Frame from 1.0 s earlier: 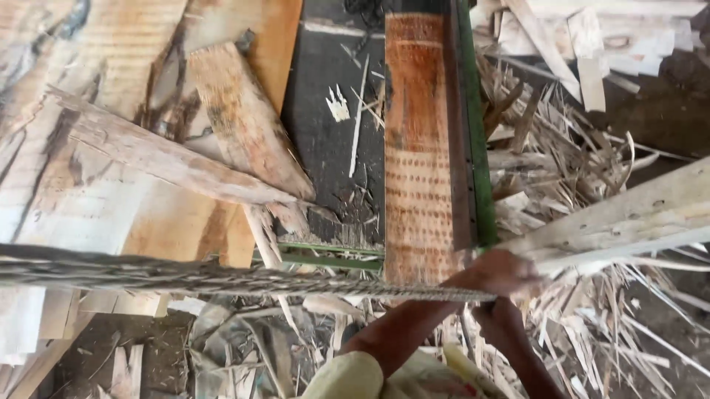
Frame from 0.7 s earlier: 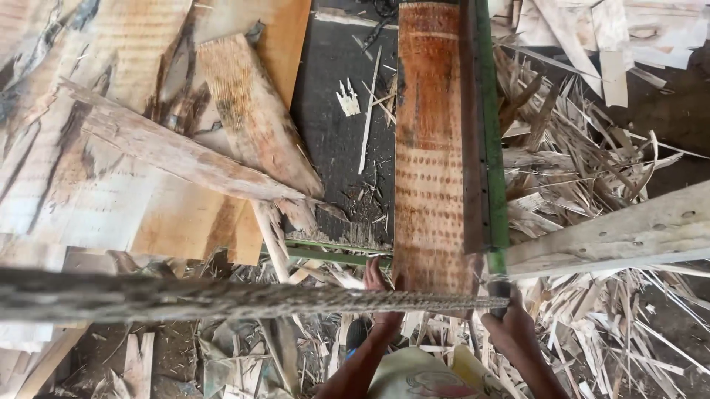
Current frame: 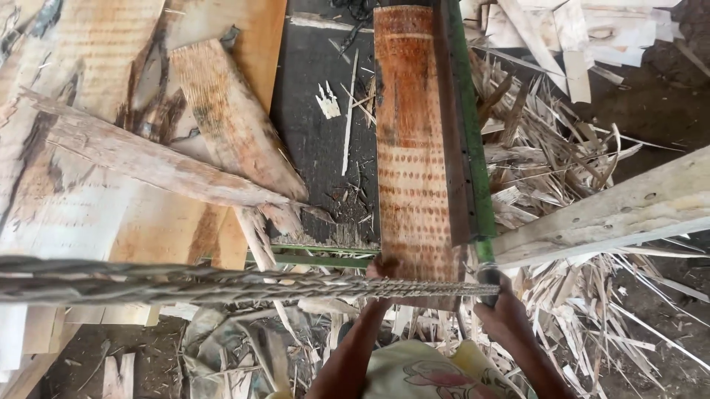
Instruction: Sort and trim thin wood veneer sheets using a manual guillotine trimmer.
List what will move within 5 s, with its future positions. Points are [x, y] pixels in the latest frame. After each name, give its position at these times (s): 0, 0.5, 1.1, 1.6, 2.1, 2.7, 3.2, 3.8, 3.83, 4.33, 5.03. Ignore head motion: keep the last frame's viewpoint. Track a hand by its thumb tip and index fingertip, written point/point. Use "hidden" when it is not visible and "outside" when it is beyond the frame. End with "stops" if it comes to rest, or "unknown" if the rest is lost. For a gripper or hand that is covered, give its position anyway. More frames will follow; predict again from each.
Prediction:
reddish-brown spotted veneer sheet: [413, 150] [411, 144] [424, 148] [427, 135] [428, 124] [426, 102] [425, 108] [436, 101] stops
green guillotine blade arm with black handle: [472, 146] [467, 140] [490, 148] [503, 142] [501, 136] [499, 141] [494, 142] [487, 123] [487, 124] [510, 140] [486, 141]
left hand: [397, 259]/[384, 253] [396, 257]/[401, 260] [400, 255]/[393, 249] [405, 242]/[404, 240] [412, 223]/[408, 220] [407, 193]/[401, 193] [409, 196]/[405, 196] [523, 276]/[514, 273] [521, 283]/[507, 277] [589, 289]/[581, 279] [508, 269]/[507, 277]
right hand: [478, 307]/[497, 275] [471, 303]/[491, 281] [492, 306]/[512, 277] [505, 312]/[528, 283] [501, 309]/[520, 280] [500, 314]/[524, 283] [493, 315]/[512, 288] [476, 305]/[481, 291] [475, 306]/[477, 299] [509, 312]/[525, 317] [475, 321]/[485, 305]

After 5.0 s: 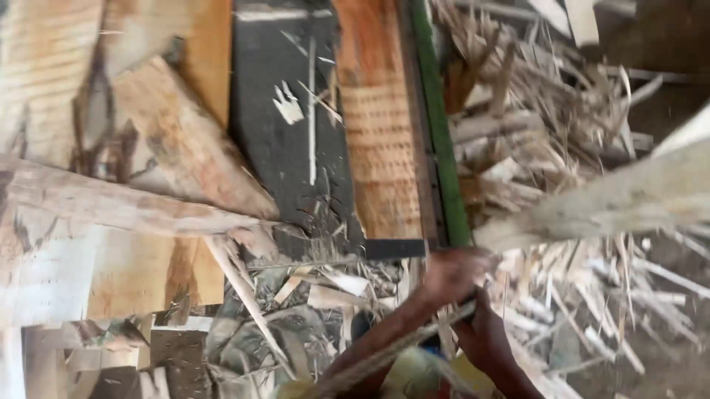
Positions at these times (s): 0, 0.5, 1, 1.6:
reddish-brown spotted veneer sheet: [377, 100] [396, 81] [395, 65] [380, 84]
green guillotine blade arm with black handle: [439, 133] [450, 130] [447, 113] [447, 113]
left hand: [478, 273]/[481, 280] [392, 205]/[381, 193] [406, 208]/[380, 193] [401, 220]/[377, 204]
right hand: [456, 326]/[467, 306] [476, 297]/[470, 277] [436, 211]/[425, 209] [433, 184]/[423, 186]

